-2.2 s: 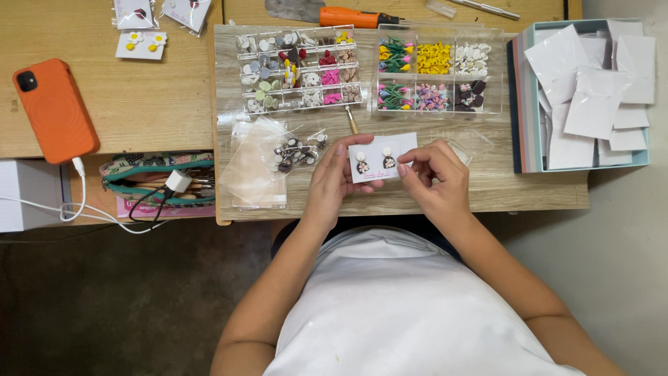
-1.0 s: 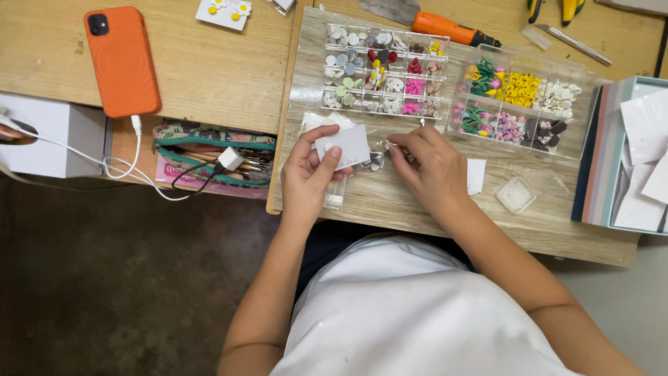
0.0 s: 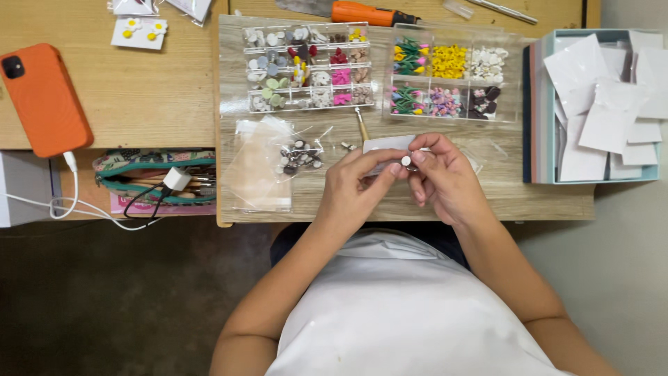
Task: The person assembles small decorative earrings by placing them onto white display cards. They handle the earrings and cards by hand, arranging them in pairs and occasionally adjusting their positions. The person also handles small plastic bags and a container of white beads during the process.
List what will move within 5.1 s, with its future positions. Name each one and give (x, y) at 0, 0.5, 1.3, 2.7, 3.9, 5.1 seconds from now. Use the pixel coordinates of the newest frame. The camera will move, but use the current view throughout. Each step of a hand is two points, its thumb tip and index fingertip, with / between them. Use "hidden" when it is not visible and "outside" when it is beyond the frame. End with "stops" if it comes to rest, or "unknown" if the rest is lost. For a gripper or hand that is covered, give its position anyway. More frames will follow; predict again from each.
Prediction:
white earring display card: (387, 151) (403, 158) (403, 161) (403, 164) (414, 168) (429, 159)
dark floral earring with white stud: hidden hidden (385, 165) (388, 167) (400, 166) (413, 159)
dark floral earring with white stud: (407, 163) (416, 173) (413, 172) (414, 165) (428, 169) (443, 163)
left hand: (397, 169)/(403, 153) (412, 175)/(410, 169) (393, 173)/(385, 132) (365, 151)/(391, 138) (416, 167)/(416, 148) (442, 158)/(433, 148)
right hand: (417, 154)/(413, 146) (431, 164)/(427, 157) (415, 167)/(418, 158) (416, 176)/(423, 159) (441, 173)/(438, 156) (470, 166)/(468, 163)

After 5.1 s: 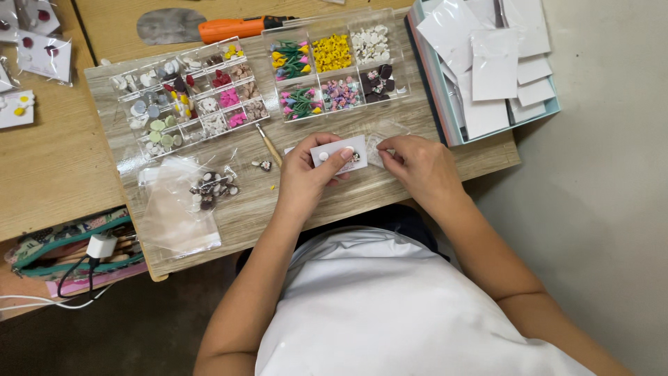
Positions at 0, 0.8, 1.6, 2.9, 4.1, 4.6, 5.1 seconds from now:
white earring display card: (339, 156) (322, 168) (318, 175) (325, 210) (305, 176) (307, 178) (307, 185)
dark floral earring with white stud: (325, 160) (306, 171) (302, 178) hidden hidden hidden hidden
dark floral earring with white stud: (354, 156) (336, 167) (333, 176) hidden hidden hidden hidden
left hand: (350, 152)/(342, 143) (331, 165)/(324, 155) (329, 172)/(322, 164) (340, 218)/(333, 207) (316, 183)/(310, 171) (314, 179)/(305, 168) (315, 188)/(308, 176)
right hand: (384, 151)/(381, 148) (371, 154)/(372, 152) (375, 155)/(374, 152) (346, 196)/(346, 194) (322, 172)/(322, 173) (320, 176)/(318, 179) (320, 182)/(318, 181)

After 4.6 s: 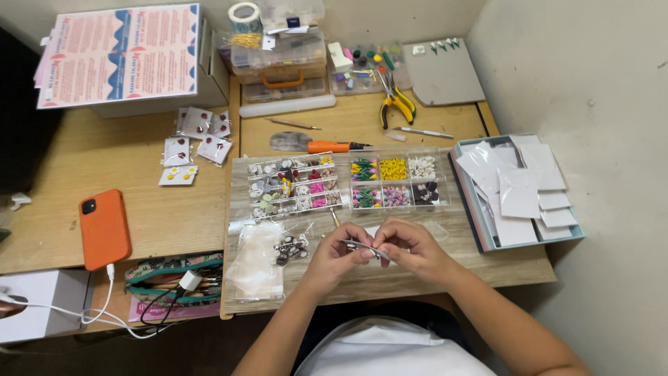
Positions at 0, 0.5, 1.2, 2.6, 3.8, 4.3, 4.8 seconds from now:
white earring display card: (367, 249) (367, 253) (356, 241) (366, 222) (369, 229) stops
dark floral earring with white stud: hidden hidden (340, 238) (352, 222) (358, 230) stops
dark floral earring with white stud: hidden hidden (366, 244) (377, 224) (378, 231) stops
left hand: (372, 251)/(366, 243) (372, 257)/(367, 249) (363, 242)/(356, 232) (355, 219)/(354, 206) (355, 225)/(353, 217) stops
right hand: (379, 246)/(376, 249) (378, 251)/(376, 251) (380, 232)/(371, 230) (378, 215)/(375, 208) (380, 222)/(380, 214) stops

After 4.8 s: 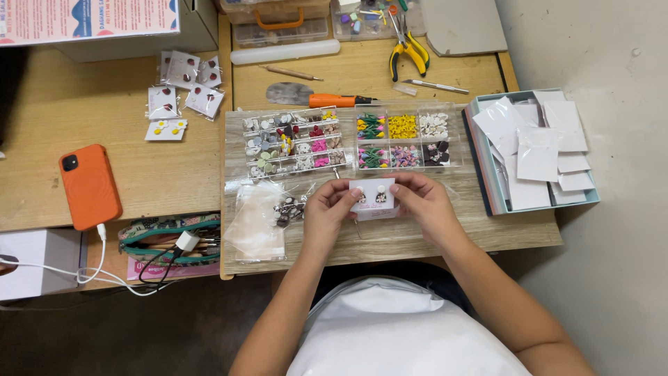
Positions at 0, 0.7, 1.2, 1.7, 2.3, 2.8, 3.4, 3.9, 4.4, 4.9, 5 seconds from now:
white earring display card: (372, 194) (371, 203) (373, 205) (382, 230) (339, 216) (310, 211) (322, 186) (311, 178) stops
dark floral earring with white stud: (362, 195) (361, 204) (364, 206) (373, 232) (328, 220) (298, 214) (306, 186) (295, 178) stops
dark floral earring with white stud: (381, 194) (380, 204) (382, 206) (391, 231) (348, 214) (319, 209) (329, 187) (318, 179) stops
small clear plastic bag: (290, 207) (290, 207) (290, 207) (290, 207) (290, 207) (290, 207) (290, 207) (295, 224) (293, 224) stops
pile of dark and white earrings: (289, 210) (289, 210) (289, 210) (289, 210) (289, 210) (289, 210) (289, 210) (294, 230) (288, 229) (283, 225) (283, 225)
left hand: (360, 191)/(356, 182) (355, 198)/(352, 193) (354, 199)/(352, 197) (364, 222)/(366, 218) (291, 201)/(293, 194) (280, 213)/(277, 200) (270, 211)/(265, 198) (289, 229)/(288, 215) (287, 226)/(282, 212) (272, 228)/(269, 208) (271, 237)/(267, 203)
right hand: (389, 188)/(386, 177) (393, 197)/(391, 185) (396, 198)/(393, 187) (404, 220)/(399, 214) (355, 199)/(350, 194) (321, 194)/(317, 191) (336, 178)/(334, 173) (327, 169)/(323, 164) (322, 165)/(317, 161) (334, 175)/(329, 168) (330, 195)/(326, 189)

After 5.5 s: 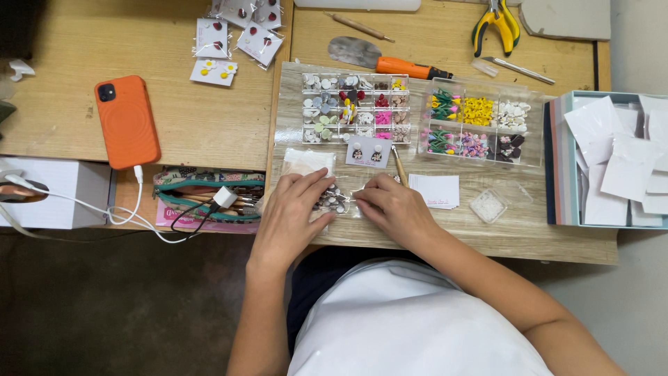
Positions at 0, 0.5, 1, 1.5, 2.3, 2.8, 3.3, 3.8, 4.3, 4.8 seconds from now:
small clear plastic bag: (340, 202) (337, 200) (344, 199) (358, 200) (376, 187) (373, 192) (374, 193) (372, 195) (372, 195) (366, 194)
pile of dark and white earrings: (332, 200) (333, 199) (341, 197) (356, 198) (381, 183) (378, 188) stops
left hand: (333, 217)/(335, 181) (334, 215)/(335, 179) (336, 211)/(341, 181) (349, 214)/(360, 179) (352, 186)/(375, 174) (345, 195)/(362, 178) (342, 201)/(359, 188) (341, 196)/(361, 186) (340, 199)/(359, 189) (348, 205)/(352, 190)
right hand: (358, 202)/(357, 198) (347, 206)/(345, 195) (360, 202)/(355, 197) (380, 201)/(375, 196) (406, 189)/(399, 174) (405, 188)/(400, 180) (401, 190)/(398, 184) (395, 201)/(396, 193) (393, 214)/(395, 206) (382, 204)/(383, 193)

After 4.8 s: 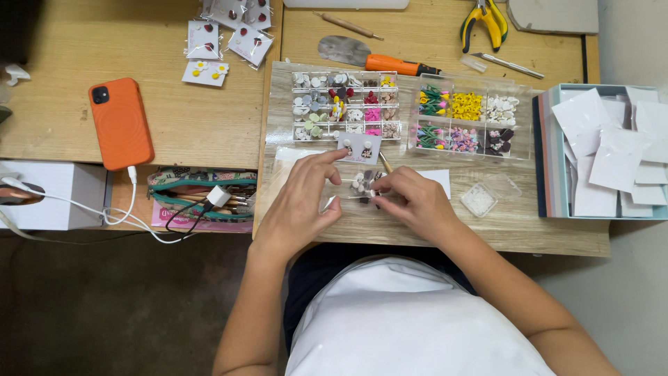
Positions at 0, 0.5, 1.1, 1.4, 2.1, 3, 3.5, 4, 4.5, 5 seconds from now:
small clear plastic bag: (358, 190) (356, 193) (370, 197) (373, 197) (370, 202) (380, 195) (390, 197) (379, 213) (378, 215) (385, 217)
left hand: (335, 199)/(338, 184) (341, 199)/(337, 186) (381, 226)/(369, 163) (382, 221)/(374, 165) (359, 189)/(359, 188) (392, 213)/(367, 182) (396, 219)/(396, 221) (365, 188)/(368, 178) (355, 185)/(367, 187) (384, 201)/(372, 178)
right hand: (372, 199)/(372, 188) (387, 183)/(385, 159) (383, 188)/(380, 178) (388, 185)/(382, 177) (381, 195)/(378, 183) (406, 179)/(401, 176) (407, 178)/(403, 178) (397, 192)/(396, 182) (404, 196)/(396, 195) (391, 199)/(388, 181)

